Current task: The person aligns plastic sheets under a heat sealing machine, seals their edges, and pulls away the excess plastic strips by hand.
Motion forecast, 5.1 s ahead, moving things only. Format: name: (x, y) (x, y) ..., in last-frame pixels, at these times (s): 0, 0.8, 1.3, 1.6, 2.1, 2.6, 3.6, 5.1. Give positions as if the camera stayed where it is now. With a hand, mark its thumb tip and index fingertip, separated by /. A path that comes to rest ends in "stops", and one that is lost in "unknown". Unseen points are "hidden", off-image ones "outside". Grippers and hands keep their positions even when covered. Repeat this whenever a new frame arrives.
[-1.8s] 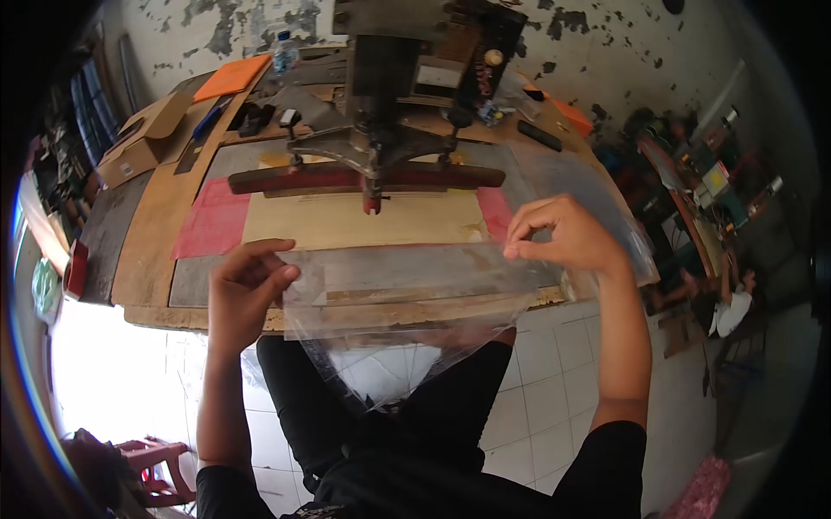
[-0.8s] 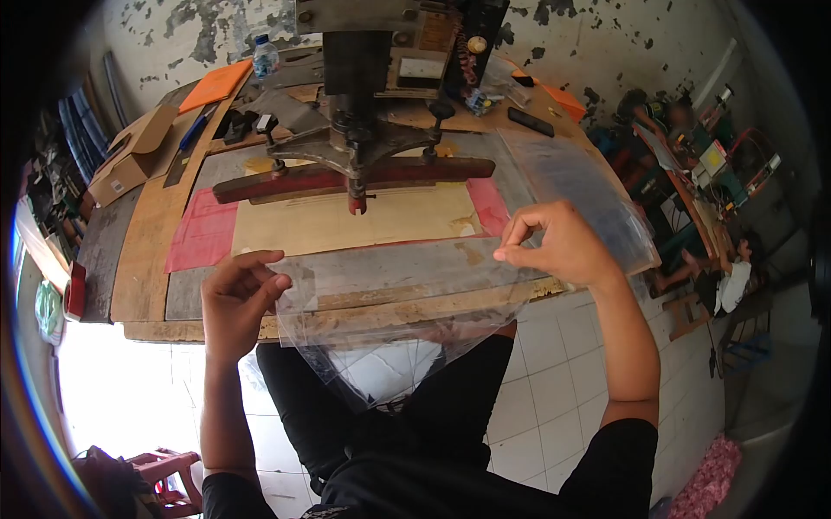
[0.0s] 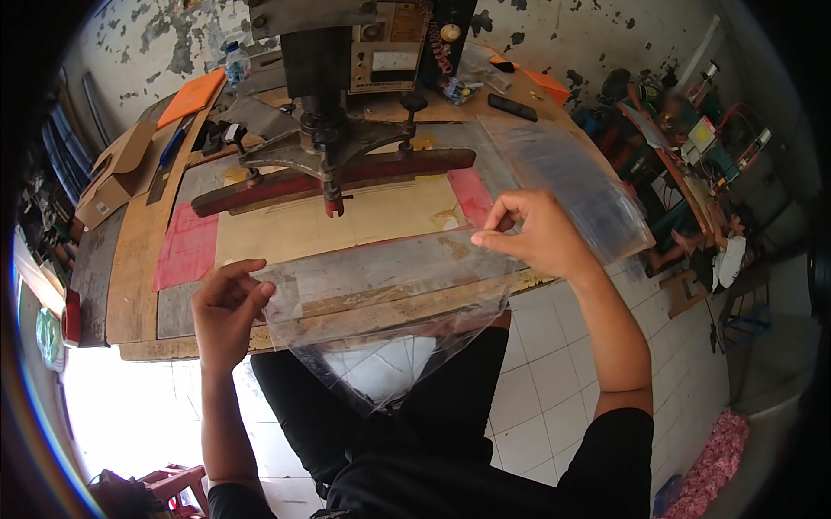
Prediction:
clear plastic sheet: (384, 315) (372, 320) (368, 317) (368, 313) (361, 319) (350, 302) (343, 302) (350, 298)
left hand: (269, 285)/(261, 264) (257, 283)/(250, 263) (254, 282)/(248, 262) (255, 281)/(249, 260) (265, 245)/(254, 229) (260, 246)/(266, 236) (282, 270)/(277, 231) (274, 266)/(280, 235)
right hand: (475, 241)/(493, 237) (478, 244)/(498, 226) (472, 238)/(474, 222) (466, 232)/(467, 219) (424, 208)/(426, 201) (415, 207)/(411, 202) (415, 247)/(405, 210) (421, 233)/(408, 212)

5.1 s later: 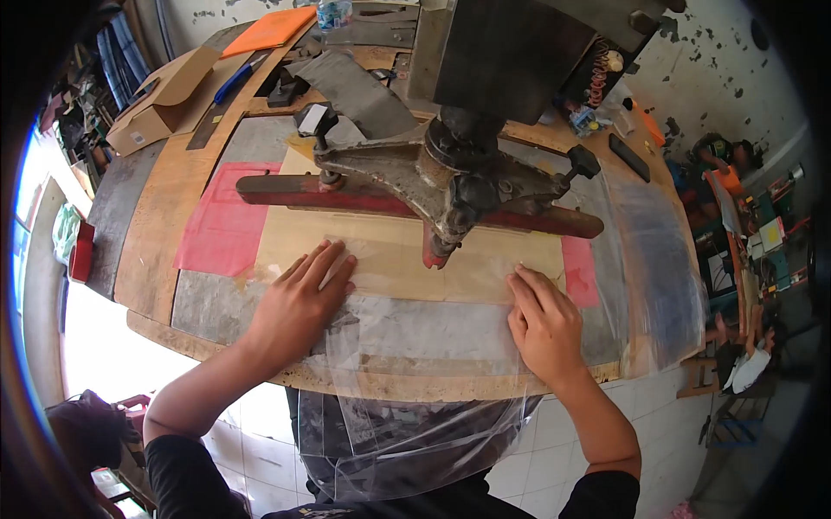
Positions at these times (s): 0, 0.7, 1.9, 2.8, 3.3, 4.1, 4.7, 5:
clear plastic sheet: (422, 366) (422, 357) (410, 357) (421, 342) (419, 332) (429, 330) stops
left hand: (334, 295)/(350, 261) (324, 290)/(349, 254) (328, 297)/(340, 255) (331, 281)/(341, 242) (334, 275)/(343, 238) (332, 278)/(347, 237) (336, 269)/(350, 235) (334, 268)/(350, 236)
right hand: (521, 305)/(516, 278) (521, 307)/(513, 279) (523, 302)/(514, 279) (525, 281)/(516, 259) stops

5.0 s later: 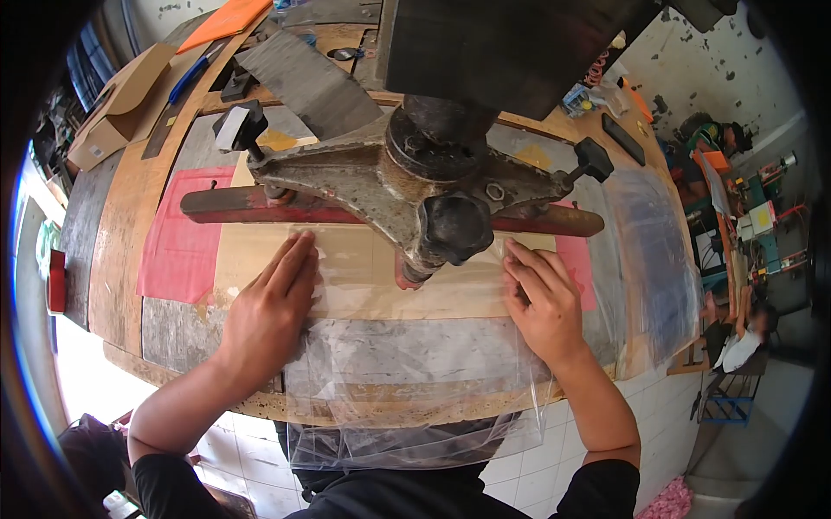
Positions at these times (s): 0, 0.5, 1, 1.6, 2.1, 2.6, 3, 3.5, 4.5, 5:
clear plastic sheet: (413, 354) (415, 354) (415, 353) (416, 351) (410, 353) (400, 351) (400, 349) (400, 351) (412, 367) (411, 372)
left hand: (296, 289)/(311, 252) (298, 287)/(310, 252) (298, 288)/(313, 251) (298, 287)/(311, 251) (298, 291)/(309, 254) (298, 297)/(306, 256) (301, 293)/(306, 255) (307, 289)/(306, 255) (284, 351)/(288, 321) (277, 359)/(283, 327)
right hand: (515, 281)/(511, 261) (513, 280)/(514, 263) (515, 277)/(515, 260) (515, 276)/(514, 258) (516, 274)/(516, 259) (517, 276)/(508, 256) (516, 274)/(513, 255) (515, 275)/(510, 257) (536, 337)/(538, 308) (535, 339)/(537, 312)

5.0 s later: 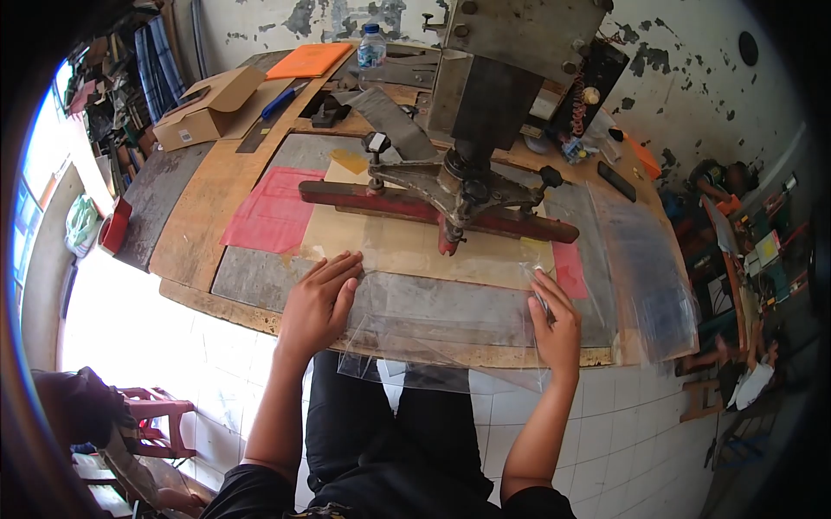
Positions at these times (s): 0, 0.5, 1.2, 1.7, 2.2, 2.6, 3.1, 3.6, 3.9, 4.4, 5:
clear plastic sheet: (444, 309) (443, 310) (442, 310) (439, 312) (437, 313) (443, 312) (439, 318) (443, 347) (431, 350) (421, 345) (420, 343)
left hand: (354, 281)/(359, 266) (354, 281)/(358, 269) (355, 282)/(357, 271) (353, 284)/(356, 270) (354, 285)/(354, 270) (354, 287)/(353, 273) (352, 287)/(352, 273) (354, 283)/(341, 262) (342, 282)/(346, 293) (327, 276)/(345, 293) (331, 278)/(346, 293)
right hand: (533, 298)/(535, 283) (535, 298)/(534, 282) (534, 298)/(533, 284) (534, 298)/(533, 282) (533, 299)/(533, 282) (540, 281)/(548, 263) (541, 268)/(540, 263) (569, 313)/(567, 306) (555, 310)/(555, 304) (552, 307)/(552, 302) (550, 304)/(548, 300)

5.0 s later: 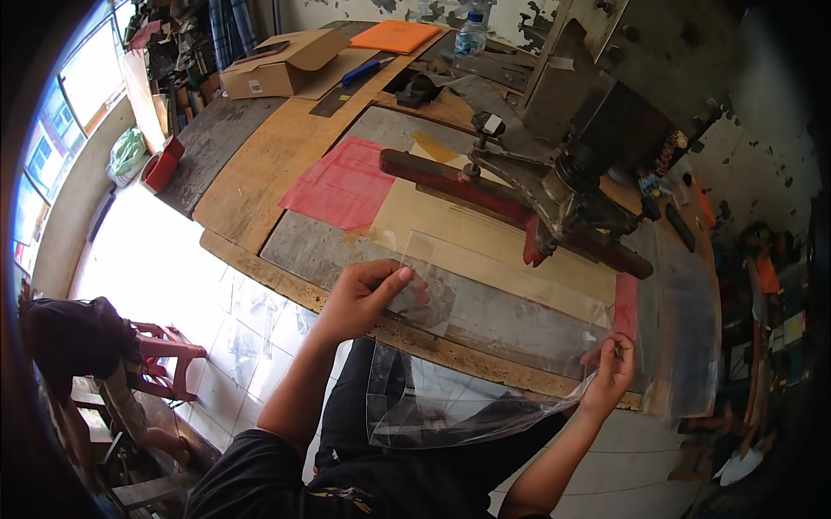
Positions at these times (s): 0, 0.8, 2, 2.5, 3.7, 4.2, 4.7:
clear plastic sheet: (483, 356) (481, 355) (485, 371) (480, 387) (476, 408) (482, 420) (481, 424)
left hand: (408, 271)/(419, 289) (411, 275)/(412, 289) (486, 421)/(493, 397) (513, 403)/(523, 345) (491, 418)/(512, 404) (500, 415)/(519, 406) (498, 408)/(521, 394)
right hand: (610, 341)/(609, 336) (604, 343)/(603, 336) (598, 339)/(600, 327) (566, 380)/(572, 366) (498, 427)/(535, 383) (505, 426)/(532, 396) (514, 414)/(530, 394)

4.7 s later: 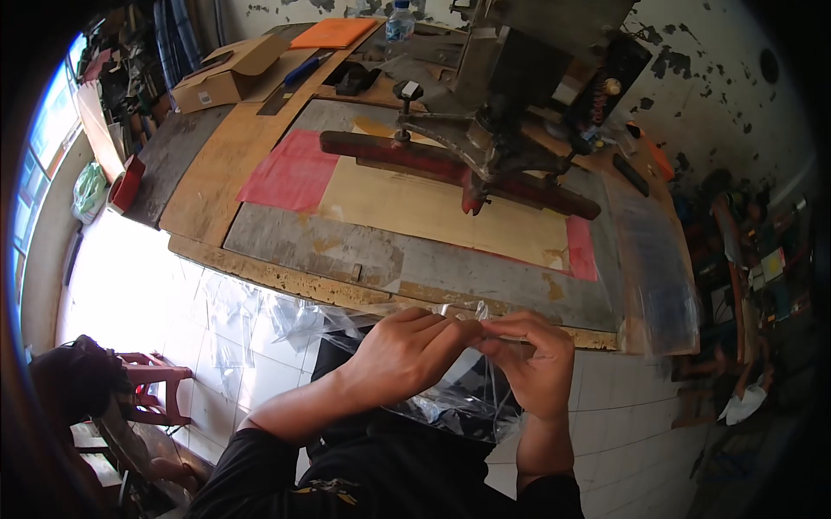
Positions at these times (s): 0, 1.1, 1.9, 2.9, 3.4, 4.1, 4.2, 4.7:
clear plastic sheet: (441, 363) (447, 354) (462, 344) (456, 316) (456, 313) (453, 317) stops
left hand: (456, 346)/(473, 326) (427, 344)/(456, 313) (412, 323)/(429, 300) (398, 256)/(388, 249) (390, 244)/(391, 247) (382, 240)/(388, 248) (377, 239)/(385, 245) (373, 238)/(382, 240)
right hand: (473, 350)/(484, 327) (517, 319)/(518, 313) (547, 288)/(544, 288) (563, 271)/(559, 273) (563, 273)/(563, 273) (562, 279)/(567, 266) (558, 282)/(566, 265) (545, 292)/(544, 272)

